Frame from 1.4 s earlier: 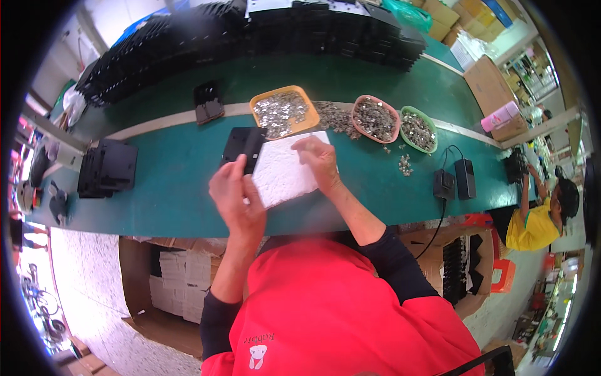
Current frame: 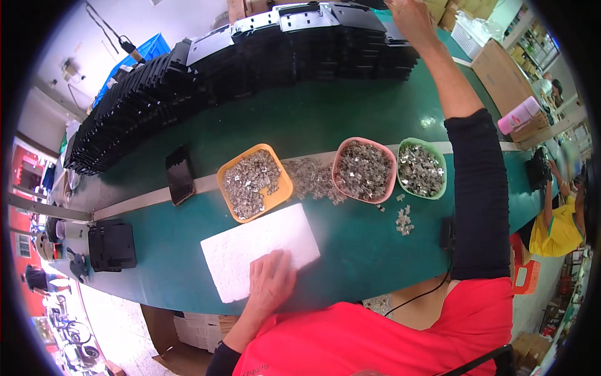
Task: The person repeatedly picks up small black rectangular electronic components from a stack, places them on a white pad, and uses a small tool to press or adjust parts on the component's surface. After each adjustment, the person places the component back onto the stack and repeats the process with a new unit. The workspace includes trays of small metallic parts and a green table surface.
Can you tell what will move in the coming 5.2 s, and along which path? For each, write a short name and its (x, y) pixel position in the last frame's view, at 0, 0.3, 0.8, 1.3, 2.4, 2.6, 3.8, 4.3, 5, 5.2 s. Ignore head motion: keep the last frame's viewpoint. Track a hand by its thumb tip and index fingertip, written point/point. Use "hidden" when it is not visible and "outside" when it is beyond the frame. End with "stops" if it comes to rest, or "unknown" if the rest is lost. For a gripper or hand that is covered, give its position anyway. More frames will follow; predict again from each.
black rectangular plastic component: (373, 4) (350, 13) hidden hidden hidden hidden hidden hidden hidden hidden
black rectangular plastic component: (115, 244) (115, 244) (115, 244) (115, 244) (115, 244) (115, 246) (286, 290) (288, 286) (297, 280) (295, 279)
small awl tool with wooden handle: hidden hidden (305, 115) (353, 75) (263, 242) (271, 239) (360, 243) (324, 250) (328, 239) (318, 253)
small metal clip: hidden hidden hidden hidden hidden hidden (335, 253) (311, 255) (307, 239) (303, 244)
left hand: (290, 271)/(288, 253) (291, 274)/(289, 255) (293, 271)/(289, 255) (297, 266)/(292, 251) (119, 250)/(124, 258) (120, 250)/(123, 260) (277, 258)/(278, 247) (279, 259)/(276, 247) (280, 258)/(272, 249) (280, 259)/(273, 251)
right hand: (391, 3)/(396, 9) (374, 20)/(373, 15) (319, 118)/(312, 116) (337, 97)/(342, 103) (274, 232)/(277, 232) (273, 232)/(275, 226) (340, 256)/(341, 254) (316, 255)/(318, 251) (311, 245)/(314, 242) (307, 248)/(308, 246)

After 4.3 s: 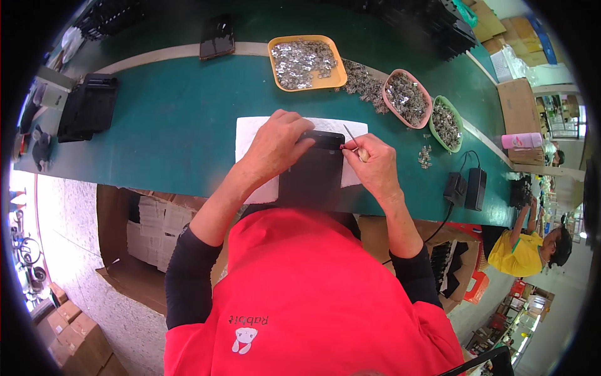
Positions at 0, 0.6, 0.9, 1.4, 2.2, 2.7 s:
small awl tool with wooden handle: (357, 146) (363, 137) (352, 146) (347, 146) (347, 145) (359, 132)
small metal clip: (342, 147) (340, 131) stops
right hand: (347, 148)/(350, 145) (343, 138)/(347, 137) (341, 138)/(344, 136) (339, 140)/(342, 135) (340, 140)/(342, 135) (344, 136)/(345, 135)

